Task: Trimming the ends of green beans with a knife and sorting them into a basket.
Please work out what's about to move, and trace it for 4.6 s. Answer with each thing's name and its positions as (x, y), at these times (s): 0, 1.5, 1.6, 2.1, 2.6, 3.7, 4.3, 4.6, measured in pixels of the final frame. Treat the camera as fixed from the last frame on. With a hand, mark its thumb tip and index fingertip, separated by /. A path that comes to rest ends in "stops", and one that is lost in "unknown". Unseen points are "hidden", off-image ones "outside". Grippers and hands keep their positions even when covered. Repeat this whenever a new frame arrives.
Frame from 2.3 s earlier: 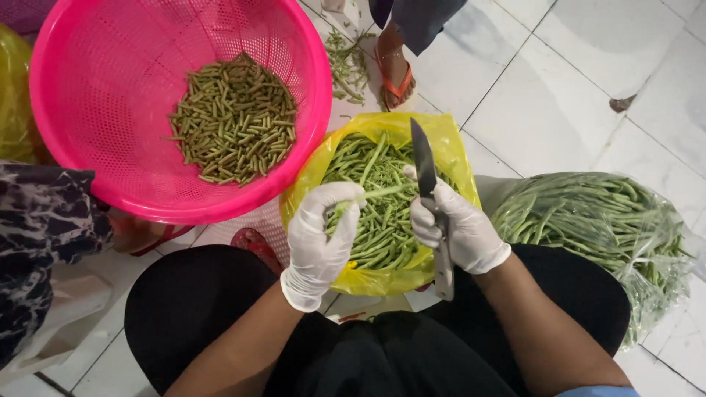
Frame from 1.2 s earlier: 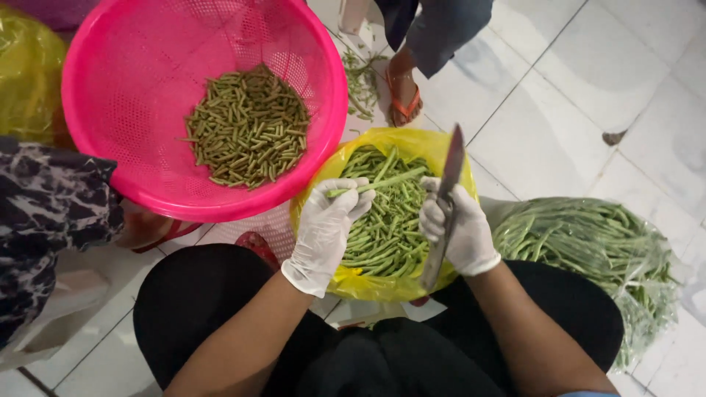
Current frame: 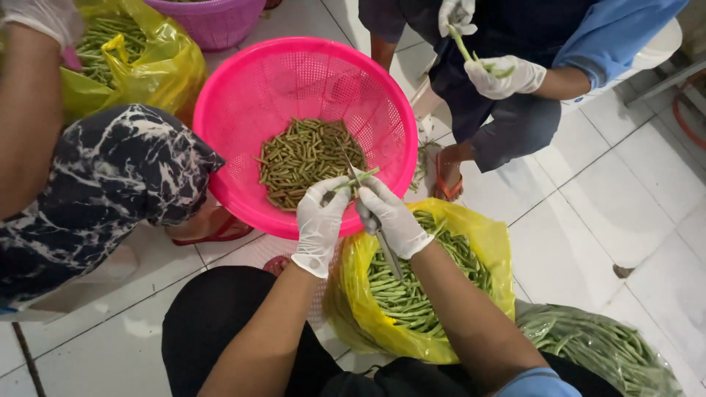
kitchen knife: (371, 214) (538, 302) (542, 301) (496, 303) (489, 300) (490, 297) (498, 294) (493, 287)
green bean: hidden hidden hidden (433, 262) (443, 266) (459, 272) (453, 235) (453, 249)
left hand: (354, 189)/(347, 180) (362, 263)/(363, 264) (366, 266)/(364, 267) (428, 266)/(419, 258) (428, 273)/(420, 264) (448, 266)/(442, 266) (457, 236)/(452, 226) (459, 252)/(451, 246)
right hand: (362, 190)/(357, 181) (546, 280)/(512, 271) (550, 280)/(517, 272) (498, 268)/(481, 296) (491, 258)/(483, 289) (504, 264)/(490, 290) (517, 263)/(495, 266) (504, 264)/(471, 250)

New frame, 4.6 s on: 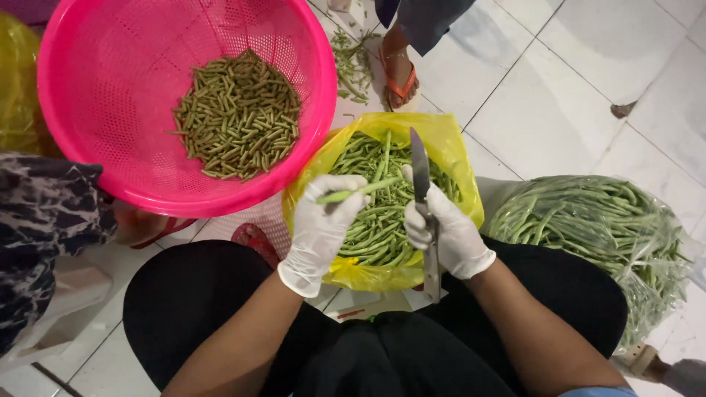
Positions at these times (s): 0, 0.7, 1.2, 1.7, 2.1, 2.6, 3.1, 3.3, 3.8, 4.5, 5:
kitchen knife: (426, 213) (430, 230) (469, 210) (424, 214) (350, 184) (259, 143) (262, 169) (254, 158) (349, 179) (476, 208) (456, 221)
green bean: (360, 190) (388, 223) (385, 237) (341, 173) (323, 162) (242, 132) (233, 132) (238, 133) hidden hidden hidden
left hand: (365, 192)/(358, 185) (387, 223)/(396, 206) (386, 244)/(391, 226) (332, 177)/(329, 164) (317, 183)/(306, 158) (232, 155)/(224, 139) (234, 143)/(226, 133) (244, 147)/(232, 132) (221, 133)/(204, 116) (335, 223)/(338, 217) (383, 217)/(374, 203)
right hand: (430, 183)/(396, 176) (439, 218)/(416, 233) (461, 179)/(448, 176) (419, 191)/(401, 177) (345, 171)/(337, 161) (234, 112)/(240, 129) (234, 145)/(233, 136) (231, 141)/(229, 133) (219, 121)/(245, 104) (477, 185)/(449, 178) (446, 198)/(422, 186)

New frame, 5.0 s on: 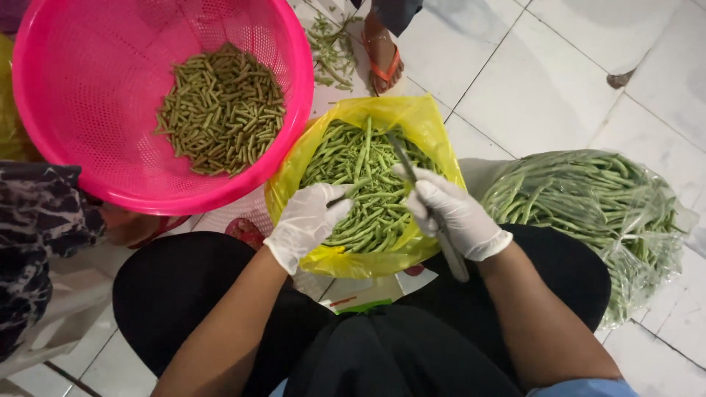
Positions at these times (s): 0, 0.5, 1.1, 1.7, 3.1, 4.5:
kitchen knife: (428, 205) (408, 212) (458, 168) (402, 193) (392, 194) (223, 155)
green bean: (355, 187) (373, 204) (302, 170) (341, 184) (297, 195) (208, 125)
left hand: (359, 205)/(352, 192) (366, 198)/(358, 198) (300, 173)/(293, 157) (338, 185)/(334, 170) (294, 202)/(308, 165) (213, 146)/(205, 131)
right hand: (416, 182)/(395, 172) (403, 187)/(386, 201) (475, 127)/(451, 141) (403, 175)/(383, 170) (383, 171)/(365, 165) (196, 136)/(204, 140)

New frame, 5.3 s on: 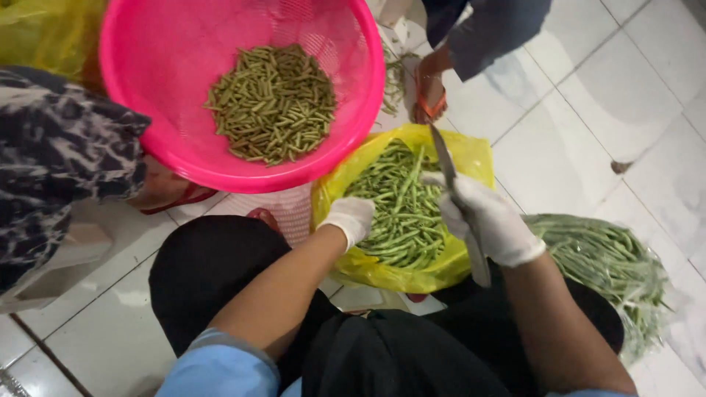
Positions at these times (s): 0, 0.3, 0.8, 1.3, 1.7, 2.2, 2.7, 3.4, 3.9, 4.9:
kitchen knife: (459, 203) (513, 218) (482, 220) (472, 224) (464, 227) (464, 227) (479, 209) (468, 222) (459, 243) (422, 238)
green bean: hidden hidden (431, 189) (438, 195) (415, 201) (444, 216) (417, 184) (432, 208) (414, 237) (400, 201)
left hand: (366, 220)/(366, 221) (358, 226)/(359, 229) (413, 210)/(413, 195) (437, 187)/(429, 186) (440, 200)/(438, 203) (446, 202)/(441, 206) (416, 185)/(412, 179) (440, 208)/(447, 205) (417, 226)/(437, 214) (390, 214)/(390, 189)
right hand: (455, 181)/(423, 172) (524, 193)/(489, 185) (484, 195)/(461, 183) (474, 202)/(452, 193) (473, 198)/(450, 220) (468, 189)/(451, 222) (493, 177)/(461, 170) (481, 192)/(450, 204) (450, 222)/(441, 222) (413, 214)/(406, 193)

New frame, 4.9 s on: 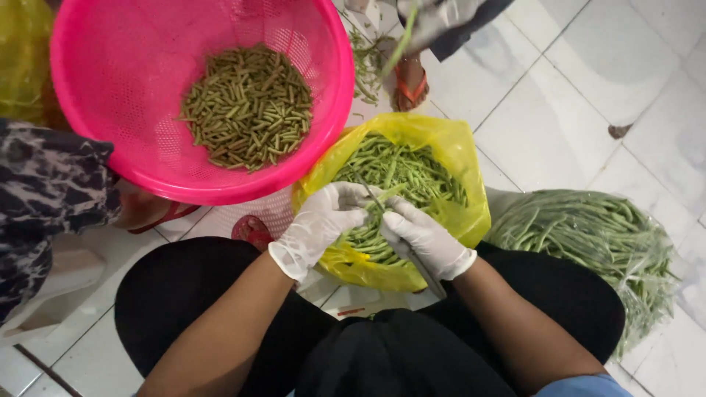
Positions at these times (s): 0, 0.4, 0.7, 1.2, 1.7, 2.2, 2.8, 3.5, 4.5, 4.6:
kitchen knife: (403, 237) (360, 194) (297, 150) (301, 177) (348, 181) (396, 184) (488, 200) (444, 206) (437, 220) (436, 219)
green bean: (377, 201) (327, 160) (262, 130) (272, 126) (245, 94) hidden hidden hidden hidden hidden
green bean: hidden hidden hidden hidden hidden hidden (399, 185) (412, 196) (414, 212) (417, 211)
left hand: (368, 215)/(367, 189) (324, 176)/(320, 161) (262, 145)/(258, 127) (271, 138)/(260, 128) (267, 136)/(255, 126) (341, 206)/(346, 210) (380, 160)/(381, 164) (389, 171)/(392, 174) (409, 216)/(413, 200) (413, 212)/(416, 199)
right hand: (389, 214)/(383, 191) (337, 165)/(328, 156) (254, 96)/(256, 103) (265, 145)/(260, 134) (227, 110)/(235, 119) (397, 136)/(375, 153) (515, 164)/(459, 165) (444, 192)/(429, 194) (429, 214)/(419, 178) (429, 215)/(417, 182)

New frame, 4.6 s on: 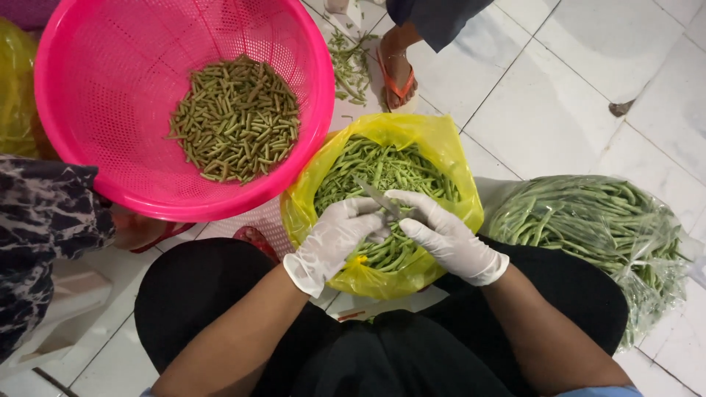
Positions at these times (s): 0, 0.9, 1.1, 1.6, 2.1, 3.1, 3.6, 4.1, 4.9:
kitchen knife: (410, 223) (435, 200) (428, 208) (419, 220) (354, 196) (458, 205) (453, 216) (428, 222) (419, 220)
green bean: (393, 216) (359, 162) (326, 156) (378, 176) (345, 166) hidden hidden hidden hidden
green bean: hidden hidden hidden hidden hidden hidden (396, 210) (398, 215) (352, 210)
left hand: (388, 217)/(393, 203) (364, 164)/(371, 150) (322, 152)/(333, 138) (374, 190)/(369, 182) (343, 184)/(333, 171) (336, 232)/(341, 235) (380, 231)/(380, 220) (381, 214)/(374, 219) (358, 208)/(363, 197)
right hand: (402, 219)/(389, 186) (435, 165)/(415, 178) (420, 181)/(420, 169) (403, 205)/(396, 178) (342, 189)/(331, 168) (452, 180)/(446, 185) (448, 190)/(436, 176) (425, 205)/(411, 201) (428, 178)/(414, 230)

